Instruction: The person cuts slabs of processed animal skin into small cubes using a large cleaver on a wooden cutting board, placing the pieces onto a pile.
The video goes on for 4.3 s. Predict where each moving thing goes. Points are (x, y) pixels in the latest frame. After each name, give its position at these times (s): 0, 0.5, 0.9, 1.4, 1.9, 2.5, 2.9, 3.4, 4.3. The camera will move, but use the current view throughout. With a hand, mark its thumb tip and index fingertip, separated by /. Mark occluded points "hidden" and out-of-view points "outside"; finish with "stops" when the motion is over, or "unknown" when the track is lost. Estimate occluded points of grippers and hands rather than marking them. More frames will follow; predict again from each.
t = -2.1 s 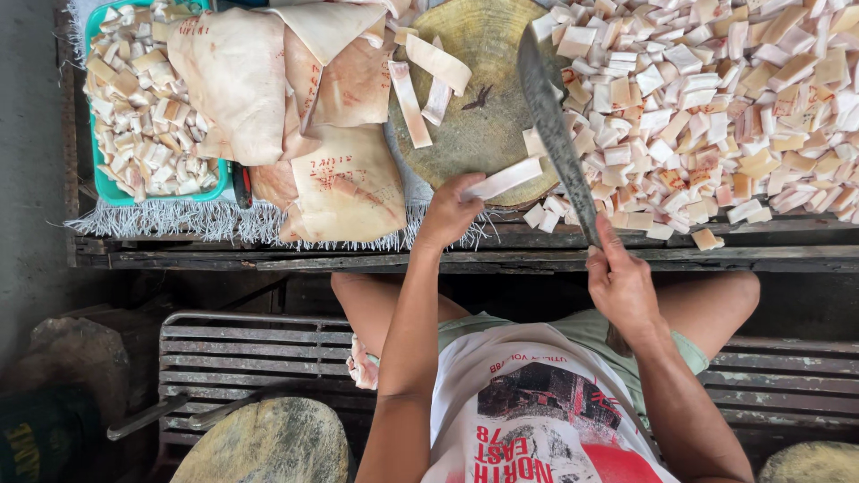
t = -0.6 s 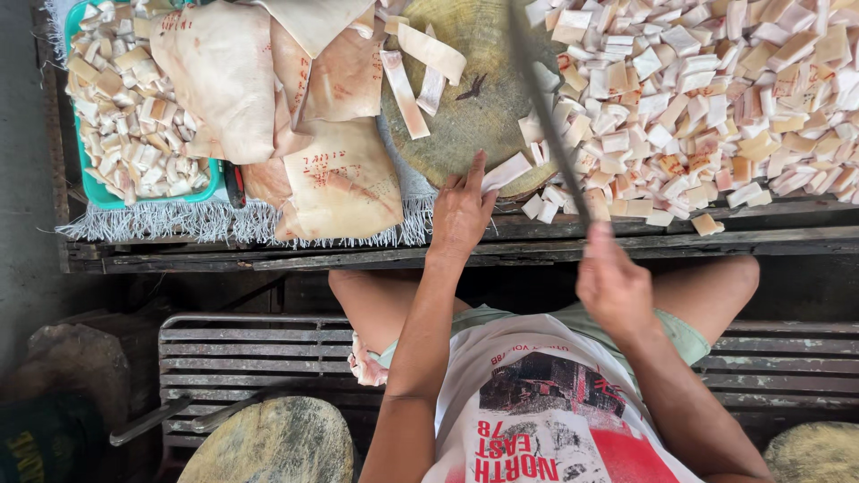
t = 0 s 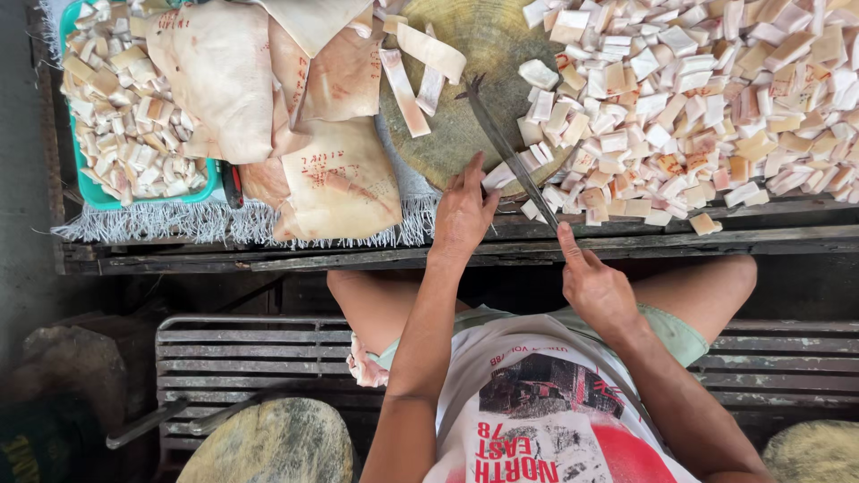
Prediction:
large steel cleaver: (517, 164) (507, 170) (519, 181) (542, 104) (580, 114) (560, 141) (623, 117) (598, 121) (553, 140)
long pinkish skin strip: (404, 94) (404, 94) (404, 94) (399, 81) (406, 104) (495, 166) (499, 166) (493, 171) (500, 174)
left hand: (495, 194)/(477, 151) (492, 198)/(479, 180) (442, 163)/(434, 153) (432, 125)/(414, 108) (419, 138)/(407, 129) (474, 180)/(476, 165) (469, 196)/(466, 168) (476, 195)/(471, 170) (494, 187)/(491, 168)
right hand: (571, 271)/(565, 225) (565, 281)/(559, 235) (578, 284)/(576, 239) (582, 195)/(581, 153) (598, 207)/(610, 163) (592, 242)/(599, 199) (625, 241)/(656, 212) (612, 254)/(637, 218) (600, 259)/(606, 216)

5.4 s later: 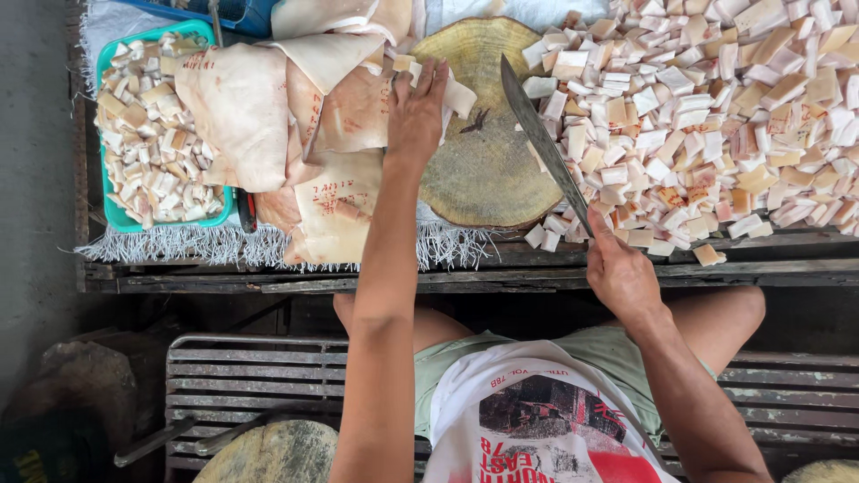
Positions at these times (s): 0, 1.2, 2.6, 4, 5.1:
large steel cleaver: (550, 156) (529, 192) (598, 151) (527, 188) (551, 169)
curved cream skin strip: (450, 91) (498, 200) (502, 198) (494, 205) hidden
white-pink skin strip: (444, 122) (444, 122) (444, 122) (444, 122) (426, 141)
left hand: (438, 107)/(442, 64) (494, 221)/(487, 197) (493, 221)/(485, 196) (492, 222)/(480, 202) (421, 147)/(418, 133)
right hand: (596, 249)/(596, 208) (581, 289)/(578, 244) (619, 277)/(641, 239) (580, 289)/(578, 246) (601, 265)/(599, 225)

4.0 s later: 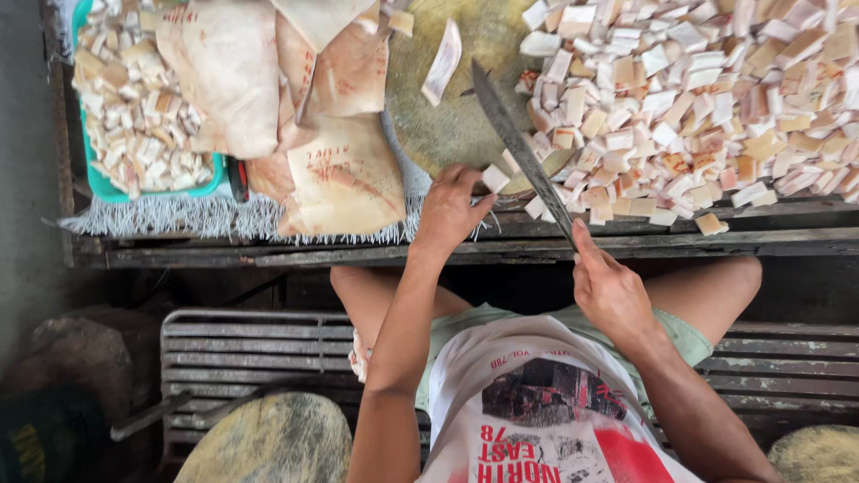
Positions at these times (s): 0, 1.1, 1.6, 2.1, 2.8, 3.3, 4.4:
large steel cleaver: (526, 161) (550, 141) (558, 128) (548, 144) (607, 128) (571, 130) (542, 153)
white-pink skin strip: (443, 63) (428, 100) (500, 171) (499, 175) (511, 176) (502, 184) (497, 183)
left hand: (490, 196)/(478, 176) (417, 117)/(413, 102) (482, 191)/(481, 174) (476, 191)/(474, 175) (483, 190)/(479, 175) (487, 187)/(482, 177) (482, 176)/(478, 179)
right hand: (579, 264)/(579, 220) (600, 240)/(599, 199) (605, 247)/(609, 200) (598, 260)/(599, 211) (625, 264)/(650, 221) (609, 259)/(618, 216) (594, 269)/(599, 226)

